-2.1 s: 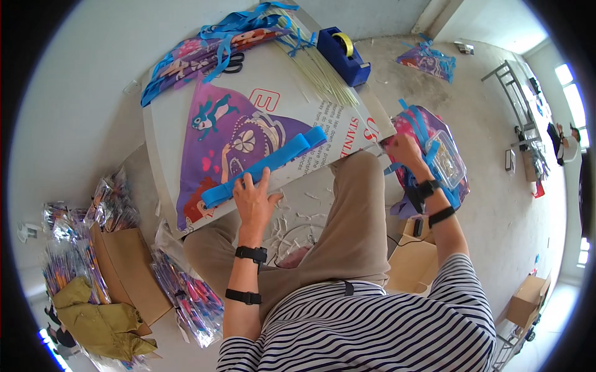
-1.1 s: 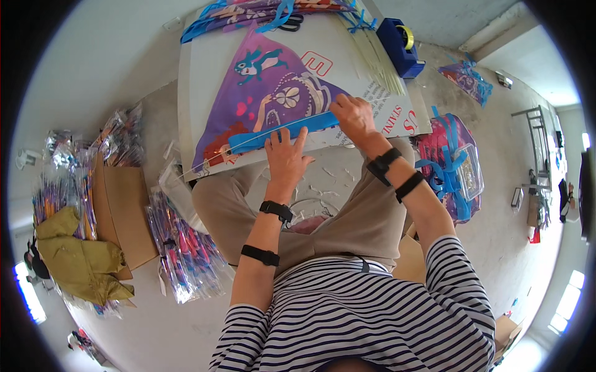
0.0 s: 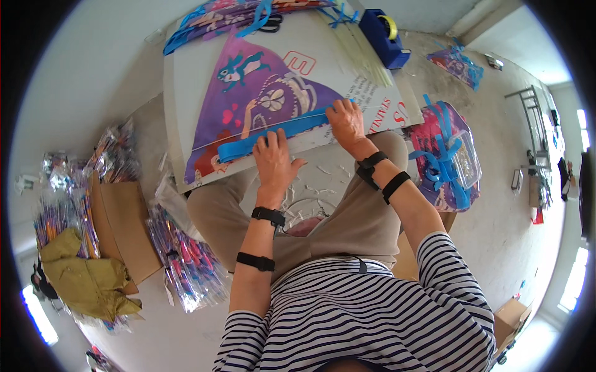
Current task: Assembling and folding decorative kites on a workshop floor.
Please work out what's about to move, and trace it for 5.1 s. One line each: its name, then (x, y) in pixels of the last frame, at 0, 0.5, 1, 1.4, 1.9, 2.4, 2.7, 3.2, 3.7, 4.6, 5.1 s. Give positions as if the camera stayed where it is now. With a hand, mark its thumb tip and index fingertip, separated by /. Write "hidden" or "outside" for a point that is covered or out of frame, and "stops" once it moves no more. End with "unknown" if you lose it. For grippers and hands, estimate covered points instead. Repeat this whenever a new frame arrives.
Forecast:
thin pale kite rod: (275, 126) (270, 129) (273, 127) (274, 130) (278, 129) (274, 130) (271, 131) (268, 133) (266, 137) stops
left hand: (302, 162)/(281, 131) (302, 162)/(281, 131) (302, 163)/(280, 131) (302, 164)/(281, 133) (299, 161)/(279, 131) (222, 143)/(226, 137) (209, 149)/(212, 146) (205, 156)/(204, 155) (211, 161)/(211, 161) (254, 152)/(247, 137) (252, 149)/(250, 147)
right hand: (334, 117)/(332, 116) (308, 120)/(305, 118) (310, 124)/(310, 122) (311, 130)/(310, 128) (316, 137)/(309, 121) (317, 136)/(308, 121) (318, 136)/(308, 120) (318, 136)/(309, 120) (319, 136)/(305, 120) stops

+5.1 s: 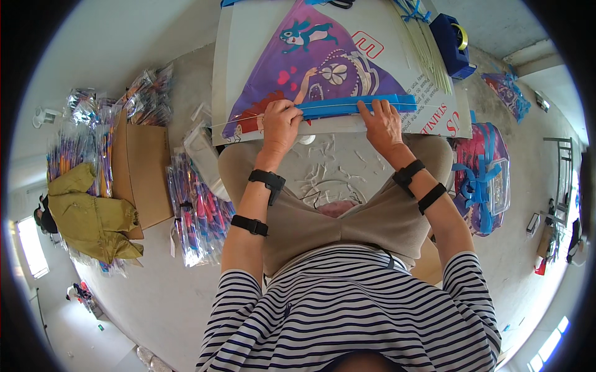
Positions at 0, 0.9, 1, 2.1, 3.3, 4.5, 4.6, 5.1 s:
thin pale kite rod: (317, 107) (317, 108) (317, 108) (332, 106) (321, 108) stops
left hand: (302, 117)/(300, 114) (300, 117)/(296, 106) (300, 117)/(296, 106) (311, 121)/(309, 113) (328, 133)/(322, 109) (342, 138)/(329, 107) (341, 138)/(330, 108) (226, 138)/(221, 137)
right hand: (373, 120)/(360, 102) (371, 118)/(363, 104) (371, 118)/(363, 104) (371, 117)/(360, 102) (369, 119)/(361, 102) (359, 119)/(352, 104) stops

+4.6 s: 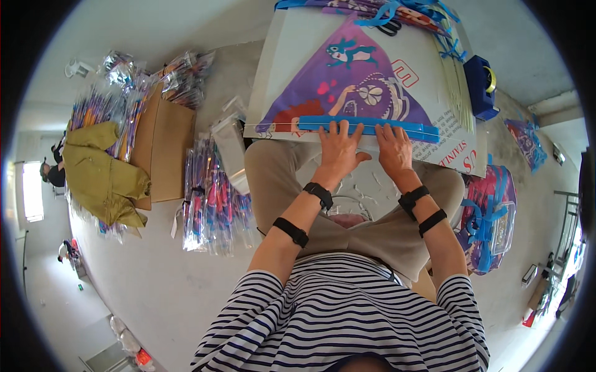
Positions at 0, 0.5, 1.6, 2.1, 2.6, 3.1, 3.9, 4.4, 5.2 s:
left hand: (365, 155)/(360, 126) (256, 133)/(251, 131) (279, 108)/(269, 108) (280, 107)/(276, 106) (283, 105)/(277, 101) (247, 118)/(244, 116) (259, 127)/(255, 124) (258, 127)/(250, 120) (259, 130)/(257, 126)

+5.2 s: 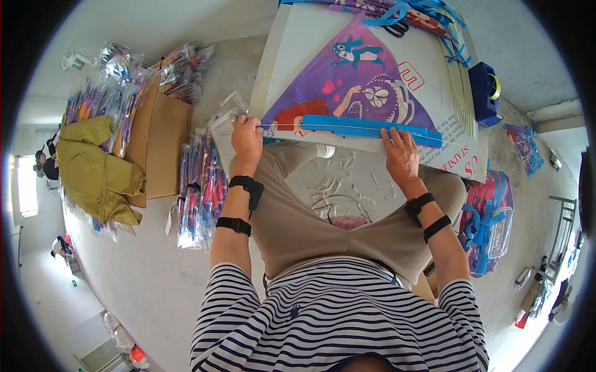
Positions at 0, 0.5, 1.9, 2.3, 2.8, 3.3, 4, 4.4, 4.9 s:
piece of clear tape: hidden hidden hidden hidden hidden hidden (484, 124) (482, 127) (377, 121)
left hand: (259, 128)/(258, 123) (258, 127)/(259, 127) (304, 130)/(302, 117) (325, 134)/(324, 118) (359, 157)/(356, 127) (357, 159)/(354, 128) (355, 160)/(351, 127) (353, 159)/(353, 128) (361, 159)/(358, 128)

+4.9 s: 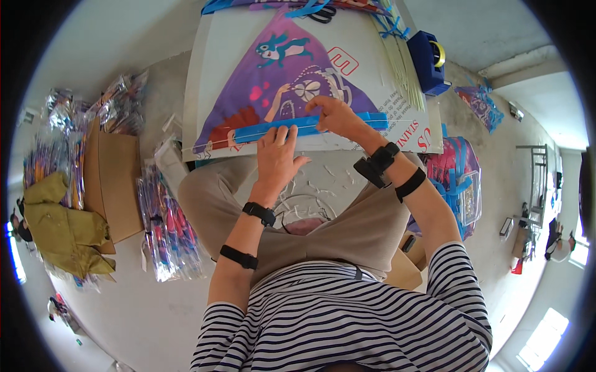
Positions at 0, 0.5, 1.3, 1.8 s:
left hand: (305, 159)/(294, 128) (309, 160)/(296, 127) (309, 161)/(297, 127) (307, 162)/(308, 130)

